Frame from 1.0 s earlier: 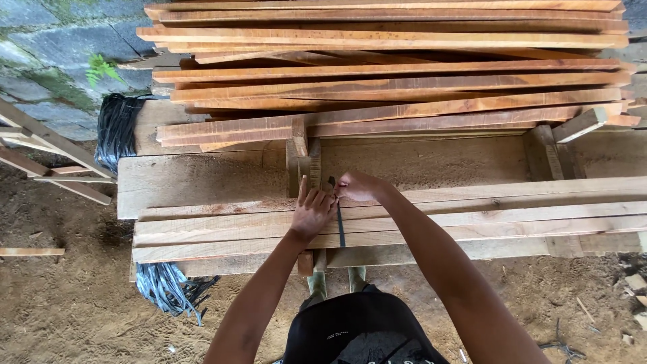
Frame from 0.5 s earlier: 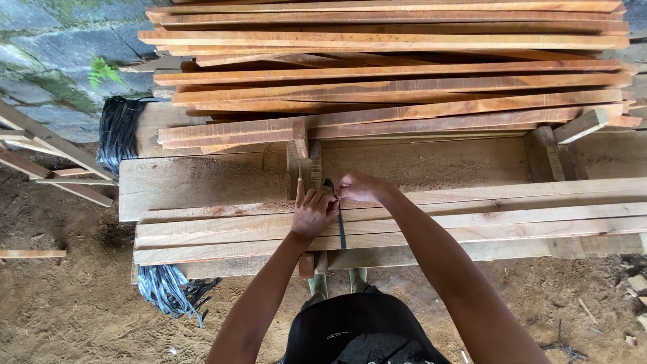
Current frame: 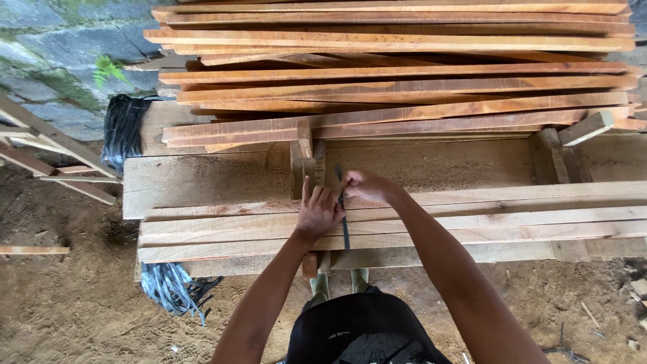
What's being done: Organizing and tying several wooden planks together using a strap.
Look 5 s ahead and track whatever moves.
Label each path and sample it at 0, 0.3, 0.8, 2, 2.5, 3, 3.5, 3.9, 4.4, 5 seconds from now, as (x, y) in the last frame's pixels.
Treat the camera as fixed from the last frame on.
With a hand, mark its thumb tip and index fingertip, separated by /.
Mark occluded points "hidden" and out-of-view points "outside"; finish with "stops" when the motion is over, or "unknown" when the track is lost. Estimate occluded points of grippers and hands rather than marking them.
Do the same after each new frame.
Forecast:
bundle of pale wooden planks: (393, 223) (393, 223) (393, 223) (393, 223) (396, 223) (398, 225) (402, 218) (400, 211) (394, 228) (367, 216)
black plastic strap: (344, 215) (345, 219) (344, 219) (345, 229) (345, 217) stops
left hand: (337, 205)/(331, 204) (340, 207)/(334, 202) (339, 206)/(334, 204) (343, 205)/(337, 212) (308, 201)/(299, 202) (309, 200)/(301, 193) (305, 224)/(297, 198) (305, 239)/(301, 213) (260, 262)/(268, 232) (218, 262)/(221, 242)
right hand: (344, 194)/(344, 187) (349, 189)/(353, 182) (349, 191)/(351, 184) (339, 177)/(343, 182) (349, 179)/(360, 190) (353, 191)/(362, 195) (354, 226)/(363, 198) (359, 229)/(368, 203) (293, 226)/(307, 218) (284, 230)/(292, 217)

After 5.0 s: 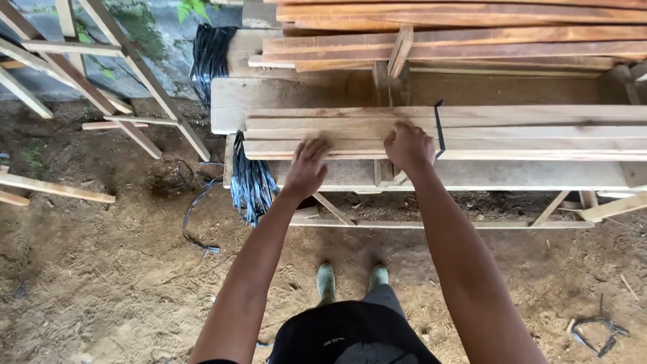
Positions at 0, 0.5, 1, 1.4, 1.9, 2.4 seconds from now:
blue-black plastic strap: hidden hidden hidden (243, 155) (242, 143) (304, 110)
left hand: (325, 167)/(330, 146) (270, 170)/(261, 170) (263, 161)/(262, 166) (242, 158)/(247, 162) (247, 147)/(253, 149) (341, 147)/(339, 146)

